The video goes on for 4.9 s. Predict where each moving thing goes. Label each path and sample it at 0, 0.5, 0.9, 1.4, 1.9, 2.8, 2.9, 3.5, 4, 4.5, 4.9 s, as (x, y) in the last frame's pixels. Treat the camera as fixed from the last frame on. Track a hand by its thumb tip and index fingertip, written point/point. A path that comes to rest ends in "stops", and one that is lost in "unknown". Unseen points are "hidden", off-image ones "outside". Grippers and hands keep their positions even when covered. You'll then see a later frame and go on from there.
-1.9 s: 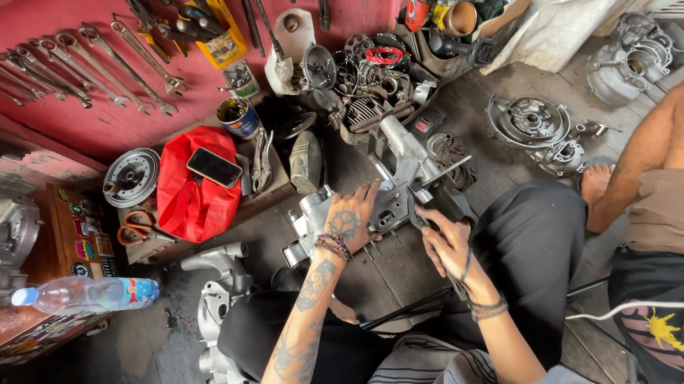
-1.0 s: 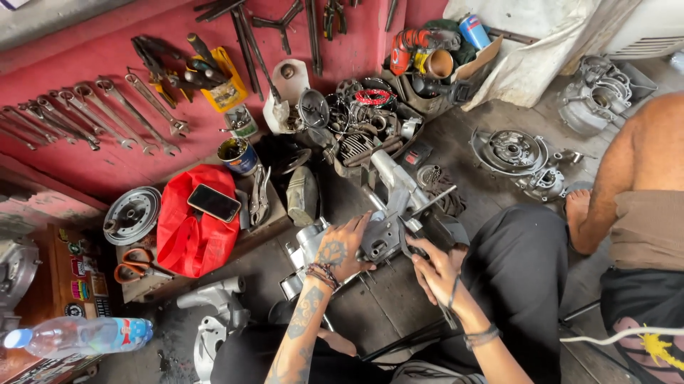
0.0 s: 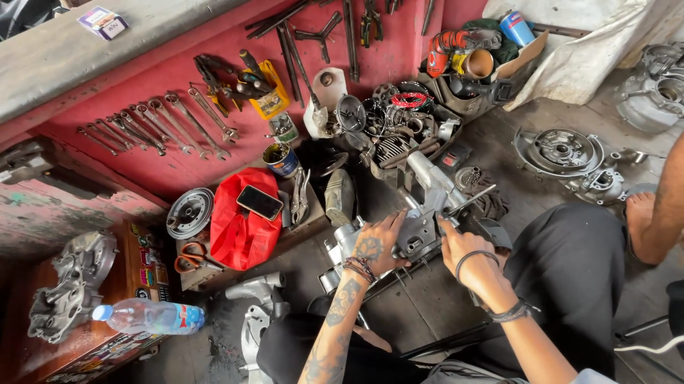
bent metal hand file: (449, 240) (450, 246) (458, 250) (459, 255) (461, 255) (458, 255) (460, 259) (448, 257) (455, 249) (448, 243) (441, 243)
right hand: (443, 241)/(440, 227) (450, 239)/(441, 218) (451, 238)/(439, 221) (451, 245)/(440, 230) (453, 251)/(442, 234) (451, 247)/(441, 230) (452, 253)/(440, 234) (437, 250)/(426, 228) (450, 240)/(446, 220) (442, 247)/(437, 230) (439, 255)/(437, 244)

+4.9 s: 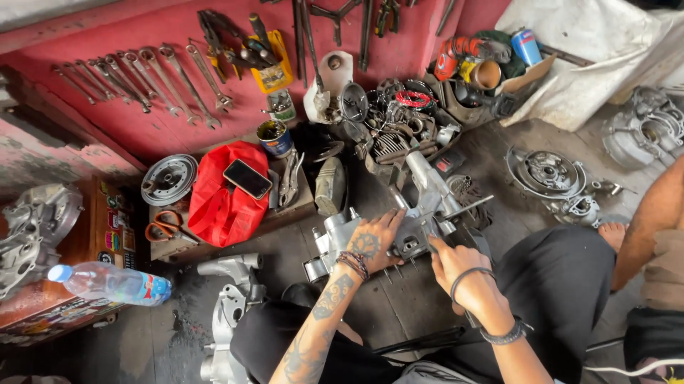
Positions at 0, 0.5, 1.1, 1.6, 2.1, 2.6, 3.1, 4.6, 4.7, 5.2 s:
bent metal hand file: (436, 245) (439, 231) (428, 258) (421, 240) (423, 234) (423, 237) (420, 212) (416, 215) (423, 213) (456, 202)
left hand: (399, 264)/(402, 211) (404, 262)/(403, 207) (401, 261)/(401, 207) (399, 264)/(401, 211) (399, 265)/(400, 212) (397, 264)/(399, 211) (404, 258)/(391, 213) (396, 233)/(392, 219) (403, 230)/(397, 217) (426, 218)/(419, 202)
right hand: (433, 257)/(431, 246) (437, 237)/(435, 218) (425, 265)/(419, 248) (418, 249)/(416, 234) (421, 246)/(415, 230) (431, 241)/(423, 239) (434, 210)/(438, 209) (435, 212)/(441, 201) (445, 206)/(450, 196) (472, 193)/(470, 182)

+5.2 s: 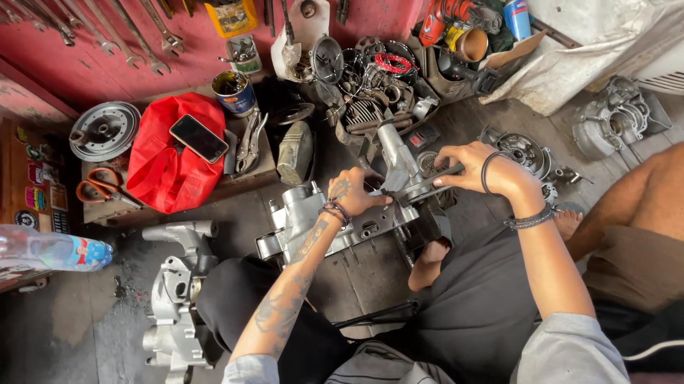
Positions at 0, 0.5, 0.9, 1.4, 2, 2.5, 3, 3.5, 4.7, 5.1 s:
bent metal hand file: (420, 185) (410, 187) (403, 195) (386, 198) (374, 196) (369, 201) (373, 200) (394, 195) (395, 187) (442, 176)
left hand: (388, 199)/(382, 181) (377, 202)/(369, 168) (382, 208)/(375, 185) (358, 214)/(352, 199) (361, 216)/(359, 202) (357, 221)/(353, 208) (363, 221)/(354, 209) (380, 209)/(364, 197) (373, 201)/(368, 185) (370, 203)/(366, 188)
right hand: (437, 178)/(438, 164) (433, 176)/(429, 164) (429, 193)/(427, 182) (412, 192)/(412, 182) (392, 189)/(395, 178) (385, 191)/(387, 179) (389, 195)/(390, 182) (413, 193)/(414, 182) (415, 190)/(419, 183) (445, 182)/(446, 175)

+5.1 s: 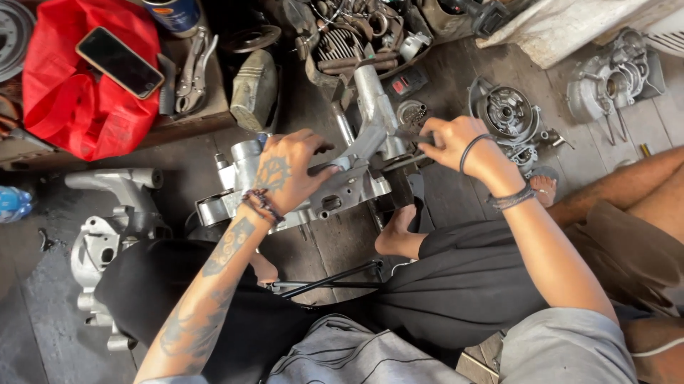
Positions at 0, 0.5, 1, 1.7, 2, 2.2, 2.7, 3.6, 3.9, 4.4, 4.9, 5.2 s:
bent metal hand file: (422, 139) (466, 146) (457, 164) (416, 193) (373, 233) (355, 238) (296, 245) (271, 258) (279, 236) (272, 224) (258, 229) (261, 226)
left hand: (333, 170)/(330, 151) (310, 184)/(304, 160) (307, 188)/(298, 169) (310, 179)/(315, 169) (359, 272)/(360, 237) (341, 282)/(350, 249) (299, 281)/(296, 241) (279, 274)/(269, 241) (289, 259)/(279, 225) (282, 238)/(275, 213) (268, 251)/(260, 224) (267, 245)/(262, 220)
right hand: (425, 147)/(427, 138) (462, 143)/(466, 140) (456, 167)/(454, 168) (414, 183)/(422, 181) (359, 236)/(373, 228) (343, 262)/(354, 251) (355, 233)/(351, 233) (343, 244)/(340, 244) (344, 241)/(341, 242) (343, 243)/(340, 242) (339, 247)/(337, 246) (337, 252)/(336, 250)

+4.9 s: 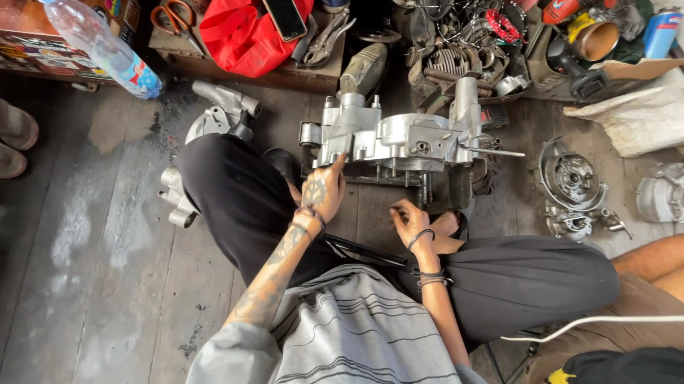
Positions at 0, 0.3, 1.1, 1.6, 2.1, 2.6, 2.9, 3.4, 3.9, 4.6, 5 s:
bent metal hand file: (342, 160) (344, 159) (325, 152) (334, 154) (334, 154) (333, 153) (334, 152) (342, 161) (338, 164) (349, 175) (355, 182)
left hand: (342, 180)/(345, 157) (343, 176)/(347, 155) (324, 168)/(327, 151) (333, 169)/(338, 149) (333, 169)/(337, 148) (332, 169)/(337, 147) (336, 172)/(338, 148) (341, 182)/(343, 155) (339, 189)/(340, 159) (360, 196)/(346, 156) (356, 198)/(353, 167)
right hand: (393, 210)/(391, 210) (390, 213)/(389, 212) (388, 216)/(387, 215) (386, 225)/(385, 224) (385, 224)/(385, 223) (385, 221)/(384, 220) (382, 220)/(380, 218) (378, 216)/(378, 216) (377, 214)/(375, 215) (368, 218)/(368, 218) (365, 220)/(364, 219)

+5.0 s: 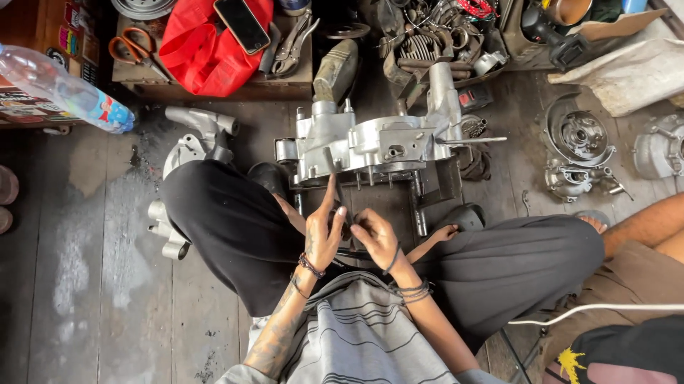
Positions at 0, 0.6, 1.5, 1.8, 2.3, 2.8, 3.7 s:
bent metal hand file: (337, 192) (364, 219) (412, 192) (405, 198) (404, 189) (412, 188) (417, 189)
left hand: (340, 208)/(331, 177) (313, 161)/(313, 139) (322, 144)/(342, 131) (323, 143)/(342, 129) (325, 142)/(343, 127) (327, 141)/(342, 127) (332, 144)/(344, 131)
right hand: (352, 228)/(351, 227) (371, 235)/(362, 235) (414, 196)/(402, 205) (408, 202)/(392, 214) (404, 197)/(391, 210) (412, 193)/(398, 207) (418, 191)/(404, 203)

